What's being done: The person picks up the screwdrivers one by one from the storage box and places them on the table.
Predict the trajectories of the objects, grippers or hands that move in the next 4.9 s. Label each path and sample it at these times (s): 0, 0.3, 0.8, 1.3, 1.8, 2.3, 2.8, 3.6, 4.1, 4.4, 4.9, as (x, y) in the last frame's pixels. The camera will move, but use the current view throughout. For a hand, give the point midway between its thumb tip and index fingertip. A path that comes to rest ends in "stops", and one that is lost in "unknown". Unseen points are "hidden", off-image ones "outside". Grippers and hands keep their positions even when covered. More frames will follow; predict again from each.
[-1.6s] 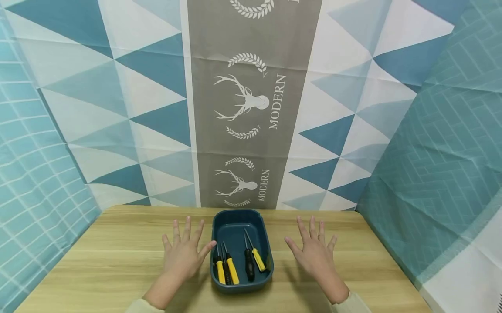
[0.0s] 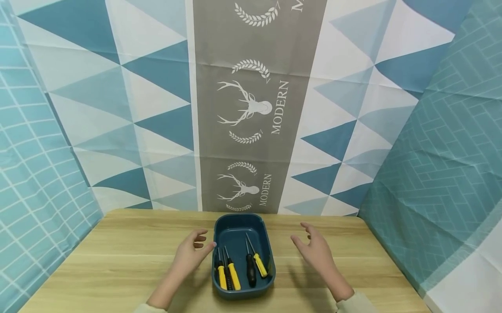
left hand: (205, 239) (208, 244) (209, 248) stops
right hand: (293, 231) (294, 232) (292, 233) (288, 235) (282, 236) (276, 238) (268, 240) (251, 248) (238, 255) (234, 259) (229, 261)

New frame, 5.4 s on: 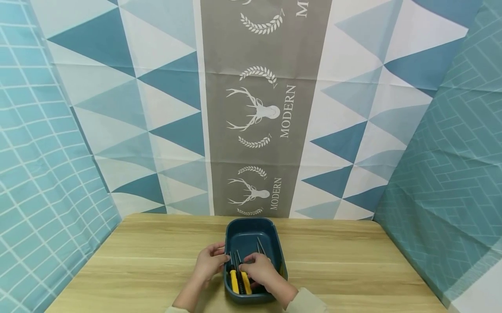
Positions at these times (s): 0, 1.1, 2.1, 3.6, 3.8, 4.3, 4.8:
yellow screwdriver with black collar: (243, 273) (243, 273) (244, 273) (253, 260) (254, 259) (262, 253) (270, 254)
right hand: (236, 267) (237, 279) (240, 283) (249, 266) (248, 265) (256, 259) (264, 257)

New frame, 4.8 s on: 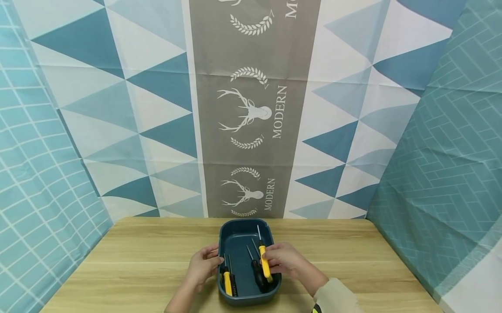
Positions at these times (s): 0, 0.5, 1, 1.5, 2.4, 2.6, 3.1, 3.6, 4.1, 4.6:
yellow screwdriver with black collar: (264, 255) (269, 252) (276, 251) (283, 251) (289, 254) (290, 256) (290, 262) (289, 265) stops
right hand: (258, 259) (265, 256) (272, 255) (280, 256) (286, 260) (287, 262) (287, 267) (286, 272) stops

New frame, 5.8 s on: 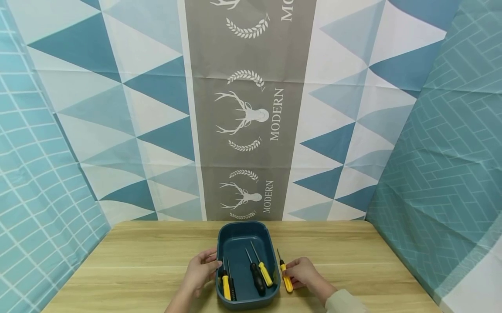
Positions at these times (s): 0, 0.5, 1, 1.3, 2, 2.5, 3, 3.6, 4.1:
right hand: (282, 276) (282, 277) (284, 278) (285, 278) (286, 264) (282, 255) (277, 252) (265, 255) (256, 263)

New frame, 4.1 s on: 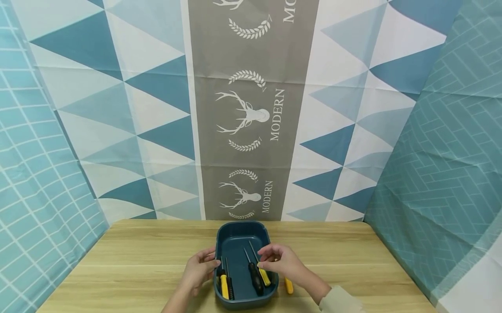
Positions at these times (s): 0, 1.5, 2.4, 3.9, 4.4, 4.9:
right hand: (255, 262) (233, 273) (227, 278) (224, 285) (223, 288) (224, 291)

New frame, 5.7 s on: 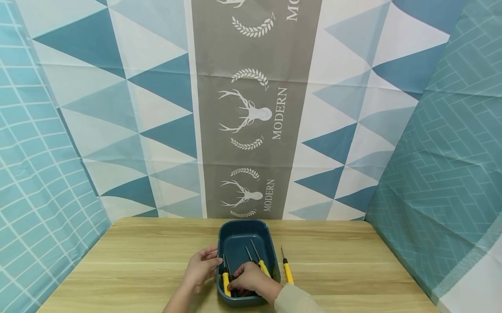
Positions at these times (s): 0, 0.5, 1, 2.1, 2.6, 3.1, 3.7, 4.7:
black screwdriver with ribbed handle: (231, 276) (231, 277) (232, 277) (237, 274) (237, 273) (237, 269) (238, 266) (248, 259)
right hand: (226, 288) (227, 289) (230, 289) (233, 284) (231, 282) (232, 277) (232, 273) (243, 266)

